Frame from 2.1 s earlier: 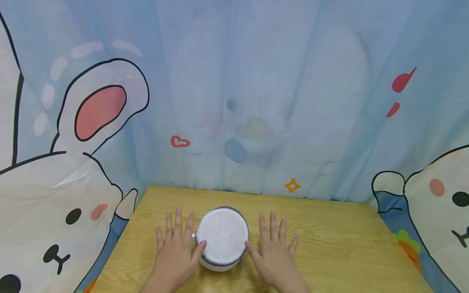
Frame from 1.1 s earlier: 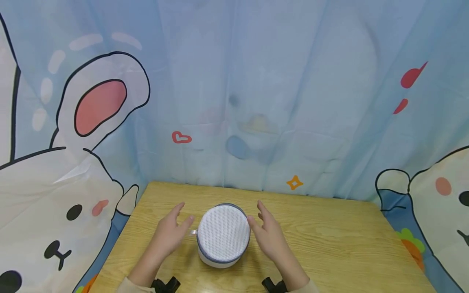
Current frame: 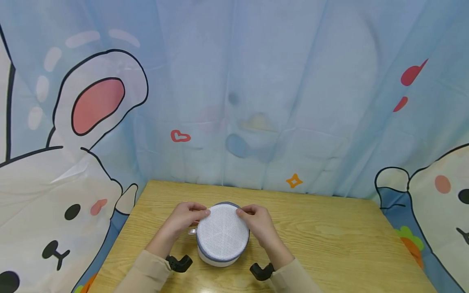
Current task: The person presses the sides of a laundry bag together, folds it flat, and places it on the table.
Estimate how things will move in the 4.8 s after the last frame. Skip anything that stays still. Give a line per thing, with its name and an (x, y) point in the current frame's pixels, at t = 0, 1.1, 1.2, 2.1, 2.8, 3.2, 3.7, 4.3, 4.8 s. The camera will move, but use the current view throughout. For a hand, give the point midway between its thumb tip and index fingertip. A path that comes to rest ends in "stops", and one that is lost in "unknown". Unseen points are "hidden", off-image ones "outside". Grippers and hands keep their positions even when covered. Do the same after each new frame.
left hand: (222, 209) (226, 212) (226, 212) (227, 214) (221, 224) stops
right hand: (251, 208) (248, 212) (248, 212) (248, 210) (253, 221) stops

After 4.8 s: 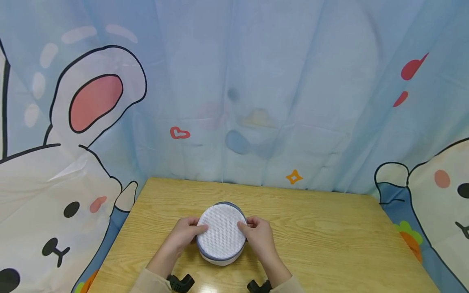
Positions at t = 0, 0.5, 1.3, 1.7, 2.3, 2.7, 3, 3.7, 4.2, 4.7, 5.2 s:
left hand: (222, 222) (216, 228) (219, 232) (220, 233) (220, 233) (218, 237) (220, 242) (222, 243) (222, 243) (212, 233) (213, 212)
right hand: (252, 220) (255, 226) (252, 230) (252, 232) (253, 230) (253, 233) (251, 239) (248, 239) (249, 242) (260, 232) (256, 214)

